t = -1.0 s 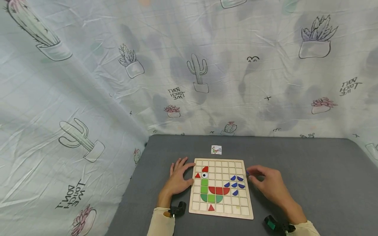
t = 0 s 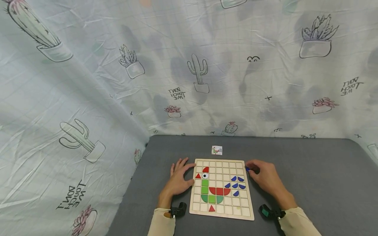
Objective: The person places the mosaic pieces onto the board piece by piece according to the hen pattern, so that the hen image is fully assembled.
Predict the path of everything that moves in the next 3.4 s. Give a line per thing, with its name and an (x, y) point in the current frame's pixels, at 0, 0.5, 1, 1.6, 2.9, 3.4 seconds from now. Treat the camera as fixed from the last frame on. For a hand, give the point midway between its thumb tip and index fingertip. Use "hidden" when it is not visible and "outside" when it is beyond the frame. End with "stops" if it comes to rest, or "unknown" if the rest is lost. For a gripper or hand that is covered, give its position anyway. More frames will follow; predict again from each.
blue semicircle mosaic piece: (248, 168) (249, 170) (257, 180) (245, 192) stops
right hand: (247, 169) (249, 170) (255, 180) (244, 194) (239, 196) (239, 196)

